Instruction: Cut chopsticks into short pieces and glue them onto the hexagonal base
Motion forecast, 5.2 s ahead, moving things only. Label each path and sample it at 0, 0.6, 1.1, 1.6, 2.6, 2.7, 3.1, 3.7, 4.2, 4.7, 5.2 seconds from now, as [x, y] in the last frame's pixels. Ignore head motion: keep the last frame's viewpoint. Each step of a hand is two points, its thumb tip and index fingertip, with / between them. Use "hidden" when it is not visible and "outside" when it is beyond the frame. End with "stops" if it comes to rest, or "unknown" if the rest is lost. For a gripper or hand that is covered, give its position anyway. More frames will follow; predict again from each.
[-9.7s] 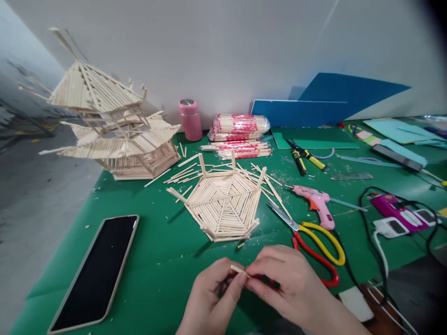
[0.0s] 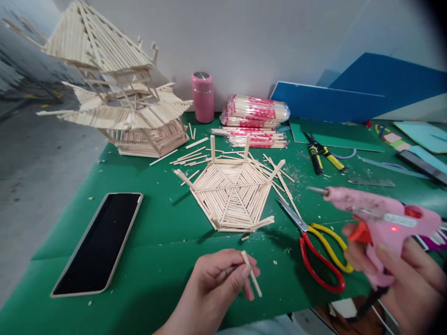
pink hot glue gun: [383, 221] [332, 199] stops
short chopstick piece: [251, 274] [246, 259] [244, 261] [273, 170] [228, 215] [230, 215] [237, 220] [237, 221] [237, 217] [237, 216] [240, 221]
left hand: [253, 266]/[261, 281] [242, 256]/[248, 258] [245, 268]/[253, 257] [215, 252]/[217, 251] [218, 229]/[219, 212] [218, 228]/[219, 212] [223, 231]/[220, 212] [206, 220]/[204, 223] [208, 230]/[208, 233] [221, 234]/[217, 209] [223, 234]/[219, 212]
right hand: [367, 247]/[360, 240] [319, 233]/[317, 227] [255, 266]/[252, 272] [270, 176]/[272, 181] [237, 215]/[238, 219] [237, 217]/[238, 220] [237, 222]/[241, 220] [237, 224]/[241, 221] [234, 219]/[237, 217] [234, 216]/[230, 213] [236, 223]/[239, 220]

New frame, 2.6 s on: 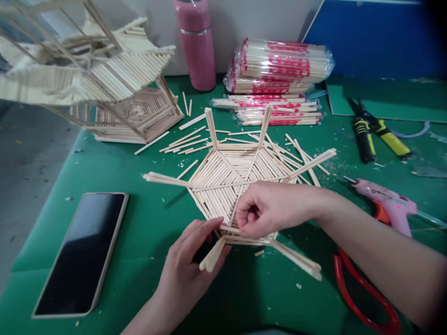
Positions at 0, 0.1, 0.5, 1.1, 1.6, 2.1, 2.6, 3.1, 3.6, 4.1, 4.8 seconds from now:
short chopstick piece: [236, 231] [238, 231] [248, 239] [248, 239] [249, 229] [248, 224] [252, 238] [250, 242] [250, 246] [252, 246] [243, 239]
left hand: [222, 245]/[223, 223] [223, 244]/[223, 223] [229, 249]/[224, 221] [204, 243]/[202, 243] [207, 259]/[208, 258] [227, 258]/[220, 222] [229, 252]/[224, 223] [229, 249]/[226, 226] [229, 248]/[227, 230] [227, 249]/[227, 234] [215, 248]/[226, 228]
right hand: [249, 234]/[250, 238] [249, 235]/[250, 238] [249, 243]/[254, 237] [249, 244]/[254, 237] [245, 233]/[248, 228] [245, 227]/[239, 218] [247, 242]/[252, 234] [250, 248]/[254, 238] [251, 250]/[253, 238] [250, 255]/[253, 241] [256, 244]/[256, 243]

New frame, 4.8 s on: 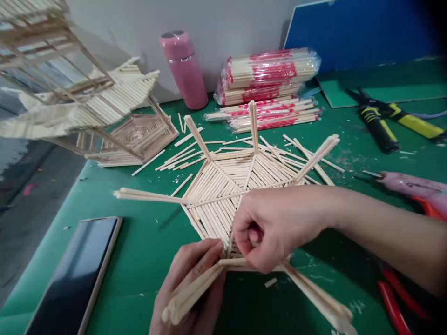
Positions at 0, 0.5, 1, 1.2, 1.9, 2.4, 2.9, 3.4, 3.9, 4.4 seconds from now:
short chopstick piece: [243, 262] [241, 266] [245, 265] [245, 267] [247, 267] [244, 267] [256, 264] stops
left hand: [215, 276]/[225, 249] [215, 275]/[229, 252] [219, 281]/[226, 251] [220, 278]/[229, 251] [222, 280]/[230, 254] [228, 278]/[225, 239] [236, 265]/[240, 274] [234, 265]/[240, 281] [232, 265]/[238, 279] [231, 264]/[242, 272]
right hand: [260, 269]/[260, 268] [257, 276]/[257, 273] [258, 272]/[258, 275] [259, 273]/[258, 277] [258, 272]/[258, 276] [255, 271]/[256, 276] [252, 266]/[252, 271] [314, 282]/[294, 251] [300, 280]/[291, 276] [297, 276]/[286, 278]

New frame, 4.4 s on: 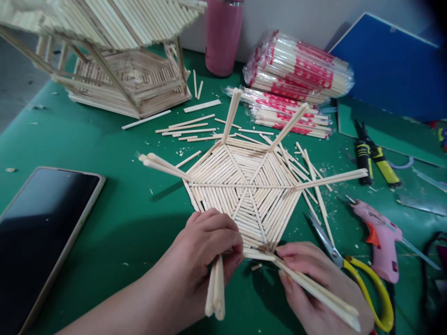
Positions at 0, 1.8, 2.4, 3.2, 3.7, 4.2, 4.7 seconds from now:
left hand: [236, 251]/[246, 260] [237, 251]/[247, 264] [237, 257]/[248, 265] [220, 269]/[217, 229] [220, 265]/[222, 253] [232, 278]/[232, 270] [233, 276]/[239, 269]
right hand: [287, 268]/[284, 270] [289, 266]/[283, 269] [283, 268]/[284, 255] [302, 275]/[308, 247] [322, 273]/[318, 250] [312, 285]/[304, 264] [297, 287]/[289, 262]

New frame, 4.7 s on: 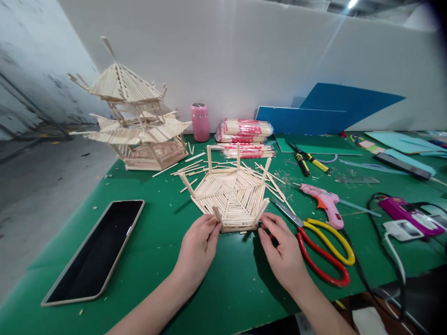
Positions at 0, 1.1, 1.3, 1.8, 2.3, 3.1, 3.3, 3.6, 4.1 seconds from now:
left hand: [220, 224]/[227, 229] [220, 223]/[225, 230] [220, 224]/[224, 231] [215, 235]/[217, 220] [232, 223]/[230, 204] [226, 231]/[226, 208] [226, 230]/[225, 210] [235, 225]/[232, 215] [212, 229]/[222, 208]
right hand: [262, 231]/[256, 219] [261, 231]/[255, 220] [261, 231]/[256, 219] [266, 232]/[263, 214] [257, 232]/[255, 207] [260, 233]/[259, 208] [268, 231]/[267, 209] [278, 227]/[277, 208] [289, 207]/[286, 196]

